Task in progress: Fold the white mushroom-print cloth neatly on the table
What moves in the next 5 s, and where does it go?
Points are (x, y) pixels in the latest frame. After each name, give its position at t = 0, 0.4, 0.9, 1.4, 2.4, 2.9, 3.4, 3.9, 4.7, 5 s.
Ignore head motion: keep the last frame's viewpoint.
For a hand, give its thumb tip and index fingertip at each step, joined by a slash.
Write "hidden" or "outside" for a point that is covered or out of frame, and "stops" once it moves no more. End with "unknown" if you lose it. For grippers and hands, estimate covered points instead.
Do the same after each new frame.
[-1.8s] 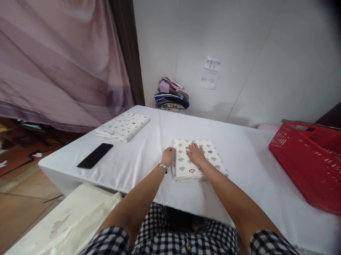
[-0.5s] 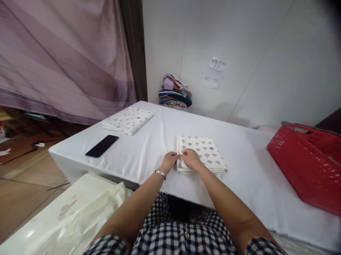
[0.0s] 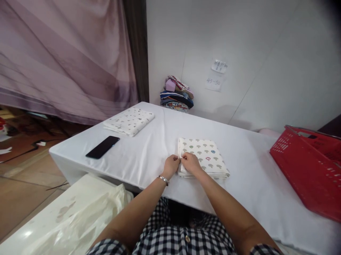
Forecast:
right hand: (183, 159)/(181, 159) (183, 159)/(181, 159) (184, 161)/(180, 161) (185, 148)/(184, 149) (183, 148)/(183, 151) (185, 148)/(181, 148) (178, 137)/(180, 142) (173, 137)/(178, 142) (185, 156)/(181, 151) (182, 173)/(179, 164)

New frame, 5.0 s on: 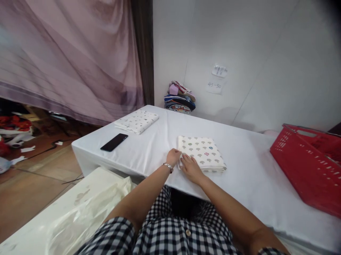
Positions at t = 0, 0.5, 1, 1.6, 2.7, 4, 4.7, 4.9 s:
left hand: (181, 152)/(180, 153) (182, 148)/(179, 149) (183, 141)/(182, 137) (189, 145)/(187, 140) (189, 149)/(187, 143) (193, 154)/(192, 148) (196, 163)/(194, 157) (183, 150)/(183, 146)
right hand: (182, 165)/(180, 157) (178, 174)/(176, 163) (186, 166)/(182, 158) unknown

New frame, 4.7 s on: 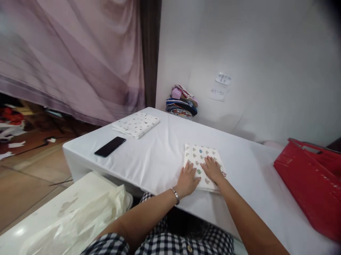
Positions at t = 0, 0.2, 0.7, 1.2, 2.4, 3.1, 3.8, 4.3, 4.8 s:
left hand: (198, 176)/(196, 168) (184, 159)/(184, 155) (185, 151)/(186, 143) (182, 146)/(187, 145) (199, 154)/(198, 147) unknown
right hand: (202, 163)/(204, 157) (202, 164)/(204, 157) (194, 171)/(195, 163) (194, 174)/(192, 166) (202, 165)/(203, 158) (224, 172)/(226, 172) (220, 190)/(217, 182) (213, 191)/(209, 185) (217, 194)/(211, 183)

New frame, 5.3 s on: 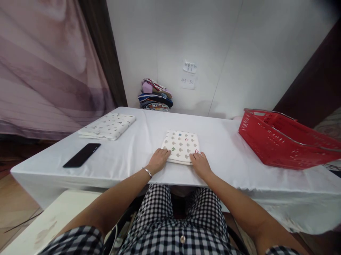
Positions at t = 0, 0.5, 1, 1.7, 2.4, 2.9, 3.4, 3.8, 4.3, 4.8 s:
white mushroom-print cloth: (181, 146) (180, 146) (180, 146) (180, 143) (190, 142) (193, 149) (194, 136) (180, 150) stops
left hand: (165, 156)/(171, 153) (165, 156)/(172, 151) (166, 157)/(175, 150) (173, 155)/(181, 147) (181, 142)/(191, 127) (177, 138)/(182, 120) (182, 137)/(181, 125) (166, 153)/(159, 146) (167, 147)/(164, 150) (168, 144)/(162, 146)
right hand: (194, 160)/(190, 156) (193, 159)/(189, 155) (192, 157)/(188, 154) (195, 156)/(188, 151) (205, 147)/(199, 134) (207, 127)/(207, 117) (190, 113)/(188, 103) (175, 137)/(172, 133) (171, 155)/(169, 153) (186, 145)/(184, 142)

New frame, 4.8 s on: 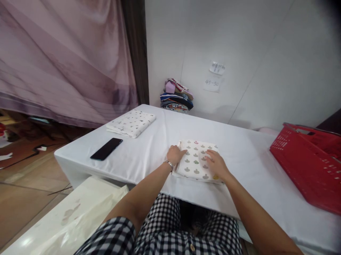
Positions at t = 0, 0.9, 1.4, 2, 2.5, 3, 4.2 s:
left hand: (186, 151)/(179, 152) (185, 144)/(180, 146) (183, 141)/(179, 145) (179, 144)/(177, 152) (184, 156)/(179, 159) (179, 156)/(176, 159) (179, 158)/(176, 161)
right hand: (207, 157)/(204, 153) (216, 154)/(219, 151) (211, 151)/(213, 147) (218, 166)/(220, 161) (216, 167)/(219, 162) (216, 168)/(217, 163) (182, 143)/(181, 139)

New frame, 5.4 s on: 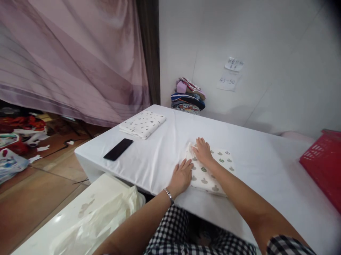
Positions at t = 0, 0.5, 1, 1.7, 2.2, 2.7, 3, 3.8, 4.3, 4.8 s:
white mushroom-print cloth: (209, 169) (211, 166) (210, 168) (210, 166) (221, 173) (219, 170) (218, 172) (216, 172) (217, 169) (218, 170)
left hand: (190, 172)/(194, 164) (190, 170)/(194, 164) (197, 167)/(198, 159) (187, 162)/(184, 156) (198, 157)/(197, 150) (198, 156)/(199, 150) (198, 166)/(194, 162) (206, 165)/(206, 157) (204, 167)/(203, 158) (206, 177)/(209, 172)
right hand: (192, 147)/(194, 140) (189, 158)/(189, 152) (203, 179)/(204, 168) (232, 177)/(237, 169) (210, 190)/(208, 176) (203, 198)/(200, 184) (227, 210)/(217, 195) (235, 166)/(240, 161) (227, 160)/(230, 153) (229, 187)/(222, 182)

